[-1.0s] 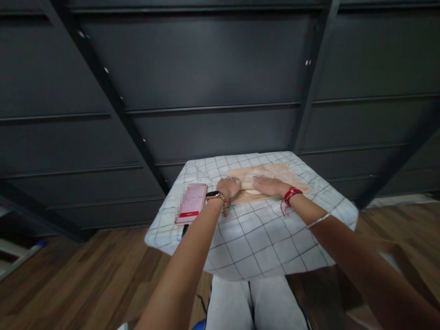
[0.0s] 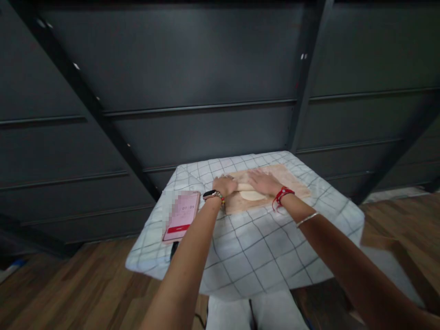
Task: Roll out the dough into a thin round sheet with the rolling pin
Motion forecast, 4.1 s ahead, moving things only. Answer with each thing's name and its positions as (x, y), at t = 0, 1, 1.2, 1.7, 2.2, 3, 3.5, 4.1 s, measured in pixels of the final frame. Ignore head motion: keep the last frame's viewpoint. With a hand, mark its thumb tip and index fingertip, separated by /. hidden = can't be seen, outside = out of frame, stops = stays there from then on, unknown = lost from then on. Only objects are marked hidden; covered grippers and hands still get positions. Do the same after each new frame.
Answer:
wooden rolling pin: (246, 187) (259, 182) (255, 183) (252, 177) (252, 178) (255, 187) (257, 194) (254, 184)
left hand: (234, 181)/(233, 184) (249, 180)/(245, 184) (247, 178)/(244, 179) (243, 168)/(241, 162) (245, 173)/(244, 172) unknown
right hand: (247, 180)/(247, 174) (273, 185)/(264, 180) (262, 186)/(259, 180) unknown

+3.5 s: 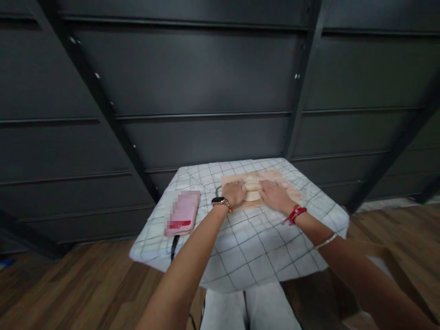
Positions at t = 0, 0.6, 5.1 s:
wooden rolling pin: (252, 195) (251, 187) (256, 188)
right hand: (260, 191)/(259, 185) (260, 191)/(262, 188) (258, 201)/(260, 189)

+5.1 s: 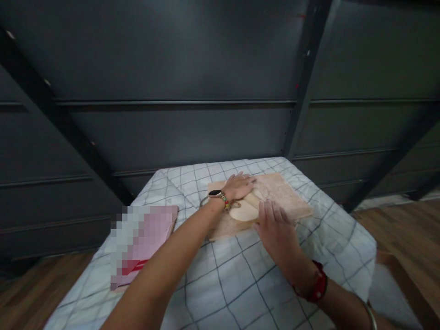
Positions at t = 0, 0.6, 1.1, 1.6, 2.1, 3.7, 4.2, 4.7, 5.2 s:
wooden rolling pin: (254, 201) (262, 190) (255, 199) (262, 190) (255, 199) (251, 202) (252, 199) (250, 201) (248, 204)
left hand: (256, 185)/(253, 179) (270, 173)/(268, 171) unknown
right hand: (257, 221)/(259, 205) (275, 194)/(280, 196) (261, 217)/(266, 202) (271, 196)/(275, 196) (263, 213)/(264, 198) (270, 207)/(266, 205) unknown

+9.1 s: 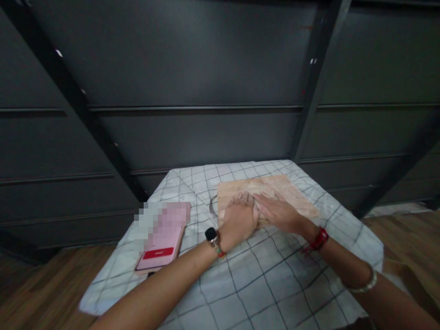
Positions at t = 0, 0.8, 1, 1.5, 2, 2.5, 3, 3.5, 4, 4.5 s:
wooden rolling pin: (254, 215) (256, 208) (255, 207) (255, 209) (257, 208) (259, 207) (262, 211) (263, 211) (263, 205) (261, 201)
left hand: (255, 205)/(253, 199) (246, 195)/(243, 199) (246, 197)/(242, 200) (247, 197)/(244, 196) (247, 196)/(244, 197) (247, 195)/(245, 198) (255, 200)/(254, 197) (258, 202)/(256, 197) (255, 196)/(250, 197) (255, 194)/(250, 196)
right hand: (258, 204)/(250, 194) (261, 191)/(252, 187) (262, 212)/(256, 206) (261, 210)/(262, 209) (267, 209)/(264, 207) (272, 200)/(270, 196) (274, 204)/(263, 197) (273, 203)/(262, 195) (269, 194)/(261, 187) (267, 189)/(262, 182)

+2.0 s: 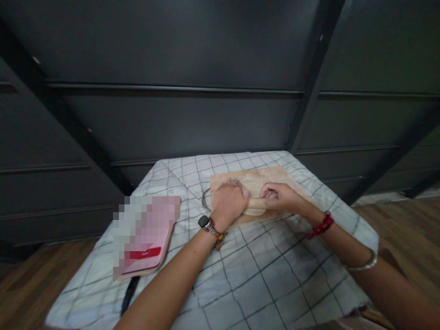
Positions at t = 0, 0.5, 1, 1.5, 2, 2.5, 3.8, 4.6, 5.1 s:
wooden rolling pin: (253, 203) (255, 202) (258, 206) (260, 206) (259, 199) (258, 195) (247, 187) (244, 192) (236, 194)
left hand: (243, 190)/(239, 191) (243, 189)/(240, 192) (252, 195)/(250, 191) (255, 197)/(252, 191) (251, 190)/(246, 191) (251, 188)/(246, 190) (233, 180)/(233, 178) (242, 177)/(245, 176) unknown
right hand: (264, 204)/(261, 202) (269, 194)/(266, 190) (271, 198)/(259, 191) (270, 198)/(259, 189) (265, 187)/(257, 180) (264, 183)/(258, 175) (259, 198)/(259, 195) (250, 211)/(243, 196) (244, 214)/(238, 198)

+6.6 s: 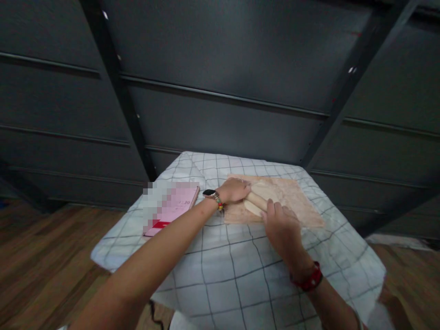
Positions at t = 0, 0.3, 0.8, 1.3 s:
wooden rolling pin: (257, 201) (246, 212) (261, 196) (259, 185)
left hand: (249, 187)/(246, 192) (241, 197)/(240, 195) (255, 183)/(253, 180) (248, 165)/(246, 165)
right hand: (265, 211)/(270, 203) (262, 231)/(256, 217) (276, 200)/(268, 191) (266, 172)/(265, 170)

